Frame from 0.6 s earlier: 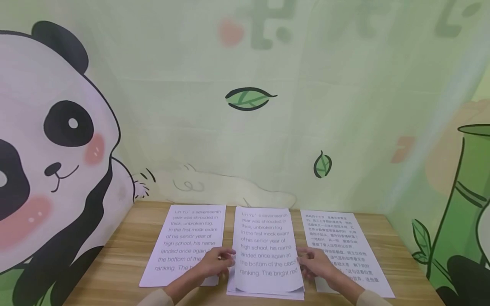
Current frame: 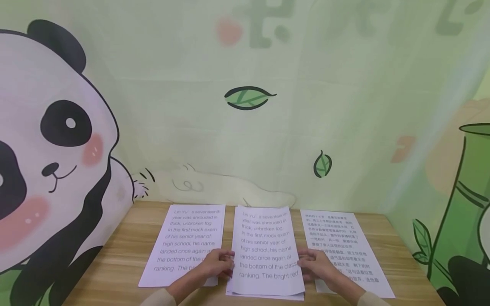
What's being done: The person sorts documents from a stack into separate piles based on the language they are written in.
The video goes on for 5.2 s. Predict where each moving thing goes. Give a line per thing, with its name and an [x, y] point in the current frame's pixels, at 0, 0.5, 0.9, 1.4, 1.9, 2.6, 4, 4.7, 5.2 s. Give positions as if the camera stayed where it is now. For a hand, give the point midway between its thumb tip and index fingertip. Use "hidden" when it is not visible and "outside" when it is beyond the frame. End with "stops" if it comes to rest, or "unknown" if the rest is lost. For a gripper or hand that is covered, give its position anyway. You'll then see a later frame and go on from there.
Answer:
sheet of paper with English text: [266, 250] [266, 247] [259, 240] [241, 232] [217, 229] [197, 237] [189, 243] stops
left hand: [232, 252] [231, 251] [223, 249] [207, 246] [183, 241] [165, 244] [156, 245] [179, 239] [220, 252]
right hand: [291, 249] [293, 250] [288, 248] [272, 240] [248, 237] [229, 243] [218, 245] [244, 240] [270, 240]

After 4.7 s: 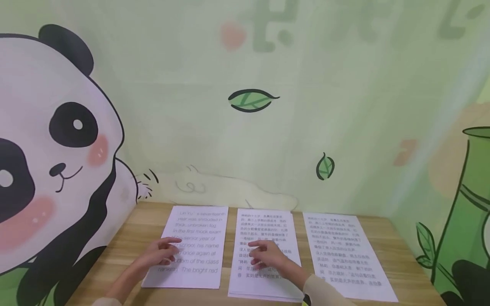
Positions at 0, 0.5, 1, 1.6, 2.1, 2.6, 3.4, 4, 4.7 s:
sheet of paper with Chinese text: [267, 252] [267, 252] [267, 252] [267, 252] [267, 251] [266, 254] [265, 252] [269, 244] [287, 240]
left hand: [181, 239] [222, 253] [231, 250] [232, 253] [232, 252] [233, 252] [232, 254] [235, 251] [252, 246]
right hand: [246, 242] [272, 242] [293, 250] [292, 253] [293, 253] [290, 251] [290, 255] [298, 252] [317, 249]

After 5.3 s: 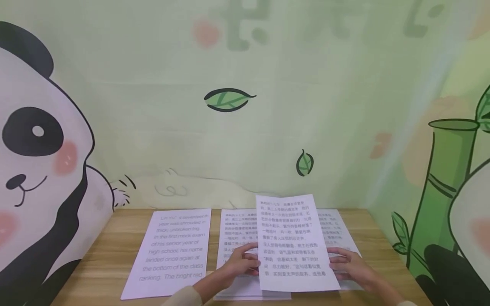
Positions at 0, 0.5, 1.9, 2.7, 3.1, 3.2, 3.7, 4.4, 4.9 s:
sheet of paper with Chinese text: [292, 242] [310, 245] [328, 249] stops
left hand: [256, 246] [273, 247] [293, 250] [273, 238] [247, 240] [241, 242] [218, 249] stops
right hand: [319, 249] [336, 254] [352, 251] [352, 247] [333, 247] [327, 246] [296, 249] [279, 253] [279, 249]

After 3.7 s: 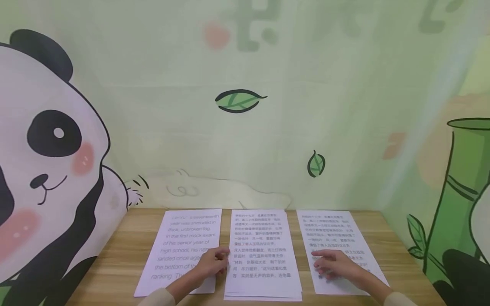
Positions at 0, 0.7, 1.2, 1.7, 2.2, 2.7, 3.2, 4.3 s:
sheet of paper with Chinese text: [261, 252] [261, 251] [262, 252] [264, 251] [264, 251] [265, 241] [274, 236] [312, 240]
left hand: [228, 248] [228, 252] [229, 250] [231, 251] [231, 253] [230, 248] [238, 244] [276, 248]
right hand: [307, 250] [290, 254] [289, 250] [288, 253] [290, 254] [292, 251] [301, 250] [340, 251]

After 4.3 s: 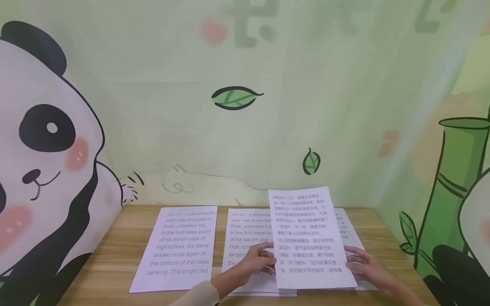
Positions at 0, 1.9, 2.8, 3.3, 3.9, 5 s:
sheet of paper with Chinese text: [307, 237] [338, 249] [331, 246] stops
left hand: [271, 245] [300, 246] [272, 242] [241, 245] [222, 247] [230, 246]

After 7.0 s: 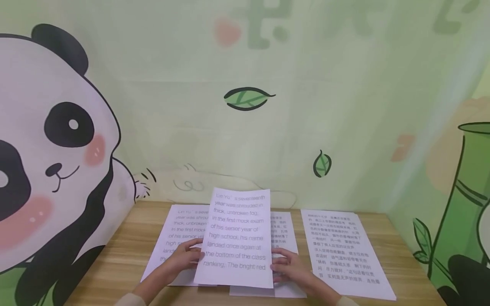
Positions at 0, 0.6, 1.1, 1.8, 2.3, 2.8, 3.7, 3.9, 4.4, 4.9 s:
sheet of paper with English text: [238, 236] [212, 234] [198, 232] [192, 243] stops
sheet of paper with Chinese text: [279, 245] [279, 245] [279, 245] [279, 245] [279, 245] [279, 245] [279, 245] [279, 245] [267, 249] [265, 250]
left hand: [205, 240] [180, 241] [168, 237] [162, 241] [156, 243] [178, 246] [231, 248] [232, 248] [233, 247] [234, 241]
right hand: [266, 249] [242, 245] [228, 240] [219, 245] [223, 244] [247, 243] [294, 245] [295, 247] [292, 247] [289, 242]

